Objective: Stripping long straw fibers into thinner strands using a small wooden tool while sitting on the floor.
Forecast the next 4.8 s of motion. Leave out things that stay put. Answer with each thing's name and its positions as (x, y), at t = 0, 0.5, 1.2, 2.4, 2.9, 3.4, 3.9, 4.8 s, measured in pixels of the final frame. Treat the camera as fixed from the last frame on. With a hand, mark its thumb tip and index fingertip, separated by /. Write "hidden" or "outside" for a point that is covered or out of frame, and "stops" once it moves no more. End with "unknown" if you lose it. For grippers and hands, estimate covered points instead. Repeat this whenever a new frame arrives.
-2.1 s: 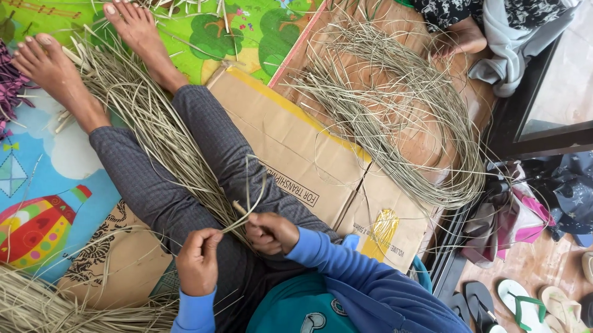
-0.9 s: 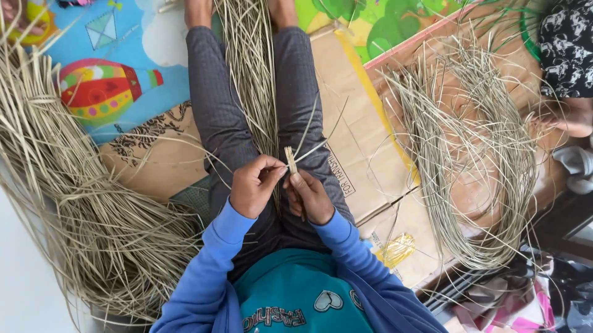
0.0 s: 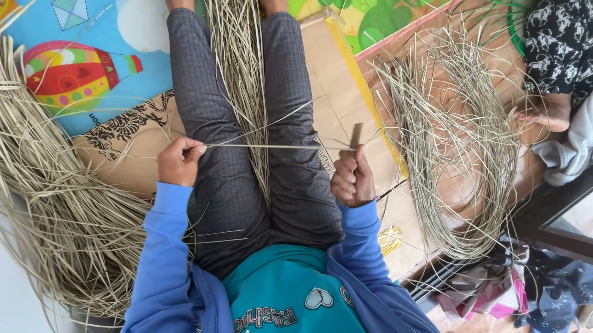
small wooden stripping tool: (355, 146) (280, 166) (325, 146) (290, 166) (405, 149) (311, 180) (358, 139) (295, 170)
long straw fiber strands: (276, 146) (285, 159) (259, 161) (279, 178) (208, 141) (282, 173) (317, 183) (299, 169)
left hand: (204, 148)/(200, 147) (267, 169)/(267, 168) (200, 172)/(196, 169) (279, 176)/(273, 178) (185, 160)/(181, 162) (274, 177)/(272, 179) (298, 204)/(295, 207) (299, 177)/(295, 182)
right hand: (362, 146)/(356, 167) (281, 170)/(275, 184) (334, 144)/(329, 165) (297, 166)/(296, 192) (412, 153)/(417, 128) (311, 169)/(309, 149) (354, 126)/(356, 142) (304, 170)/(304, 195)

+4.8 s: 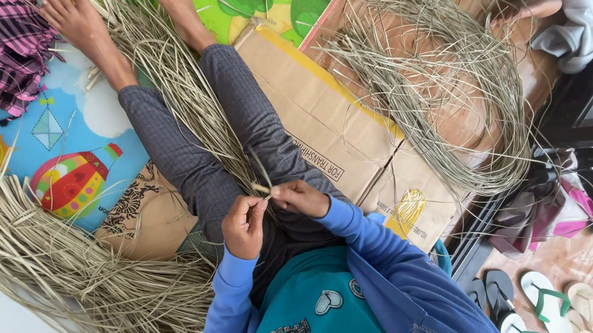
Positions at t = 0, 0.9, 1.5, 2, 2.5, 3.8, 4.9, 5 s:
small wooden stripping tool: (265, 191) (338, 139) (340, 151) (325, 145) (276, 173) (332, 126) (339, 131) (339, 131)
long straw fiber strands: (265, 190) (238, 163) (292, 182) (281, 177) (275, 168) (248, 178) (227, 158) (208, 158)
left hand: (264, 199)/(264, 204) (228, 210)/(228, 210) (280, 210)/(280, 214) (268, 210)/(270, 211) (260, 203)/(266, 203) (233, 216)/(231, 217) (217, 208)/(216, 201) (215, 207)/(214, 200)
right hand: (273, 188)/(285, 209) (336, 140)/(342, 140) (311, 153)/(305, 158) (330, 146)/(337, 145) (285, 190)/(281, 176) (334, 137)/(338, 138) (428, 117)/(432, 104) (332, 159)/(331, 153)

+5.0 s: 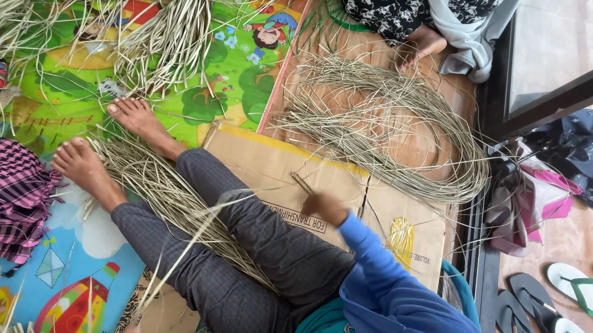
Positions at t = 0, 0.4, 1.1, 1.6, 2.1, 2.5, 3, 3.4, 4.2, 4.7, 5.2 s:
long straw fiber strands: (185, 250) (248, 248) (181, 280) (207, 255) (238, 255) (259, 246) (222, 245) (236, 246) (187, 324) (204, 256) (224, 265)
left hand: (201, 296)/(199, 288) (238, 268)/(233, 258) outside/(119, 330) (188, 282)/(189, 275) (211, 279)/(195, 267) (248, 291)/(264, 293) (226, 282)/(232, 271) (230, 282)/(240, 287) unknown
right hand: (301, 213)/(299, 208) (259, 233)/(245, 241) (404, 124)/(392, 103) (229, 288)/(210, 272) (234, 268)/(226, 279) (251, 243)/(242, 251) (232, 280)/(223, 285) (233, 255)/(229, 264) (268, 193)/(261, 197) (246, 228)/(234, 230) (236, 245)/(224, 245)

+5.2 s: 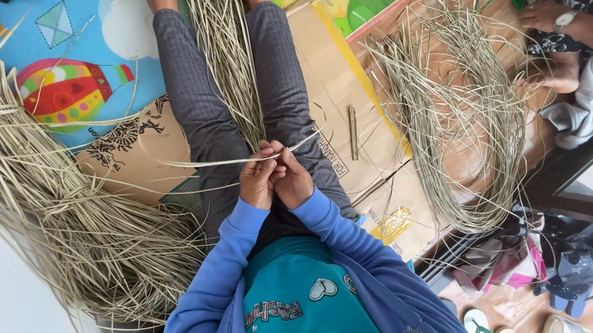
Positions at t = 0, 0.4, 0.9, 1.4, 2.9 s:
long straw fiber strands: (259, 158) (235, 154) (214, 156) (215, 119) (291, 185)
left hand: (272, 161)/(269, 151) (235, 159)/(237, 157) (50, 193)/(43, 186) (29, 212)/(27, 199) (166, 176)/(171, 193)
right hand: (286, 150)/(272, 141) (304, 141)/(294, 136) (341, 129)/(335, 125) (389, 122)/(382, 118) (442, 177)/(441, 174)

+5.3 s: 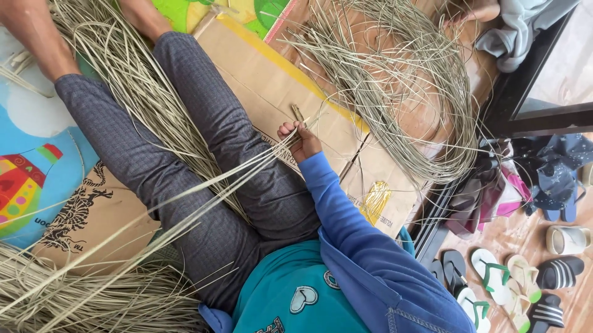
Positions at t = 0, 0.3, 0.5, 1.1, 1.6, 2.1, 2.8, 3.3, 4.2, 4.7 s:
long straw fiber strands: (181, 203) (190, 216) (173, 227) (206, 211) (78, 183) (194, 184) (212, 175) (175, 276) (214, 177) hidden
right hand: (304, 120)/(297, 119) (314, 116)/(308, 115) (335, 110)/(326, 112) (358, 107)/(351, 114) (310, 72)/(304, 62) (254, 167)/(228, 176) (236, 198)/(228, 203) (249, 203)/(245, 202) (242, 182)/(234, 180) (237, 199)/(231, 196)

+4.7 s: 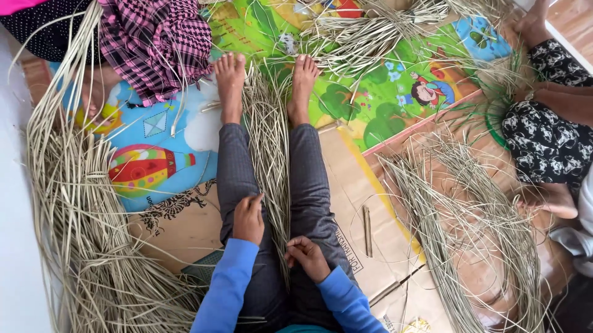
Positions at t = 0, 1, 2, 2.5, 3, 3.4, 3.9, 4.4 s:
small wooden stripping tool: (368, 231) (368, 231) (368, 231) (368, 231) (369, 215) (395, 231) (444, 194) (435, 189)
left hand: (258, 209)/(262, 194) (284, 211)/(281, 193) (277, 214)/(272, 202) (288, 205)/(284, 190) (287, 208)/(286, 191) (341, 229)/(350, 219) (363, 248)/(372, 243) (365, 244)/(372, 239)
right hand: (292, 249)/(288, 246) (285, 263)/(284, 259) (288, 267)/(292, 269) (294, 267)/(295, 274) (352, 227)/(366, 224) (388, 239)/(394, 242) (434, 192)/(436, 184) (435, 197)/(436, 193)

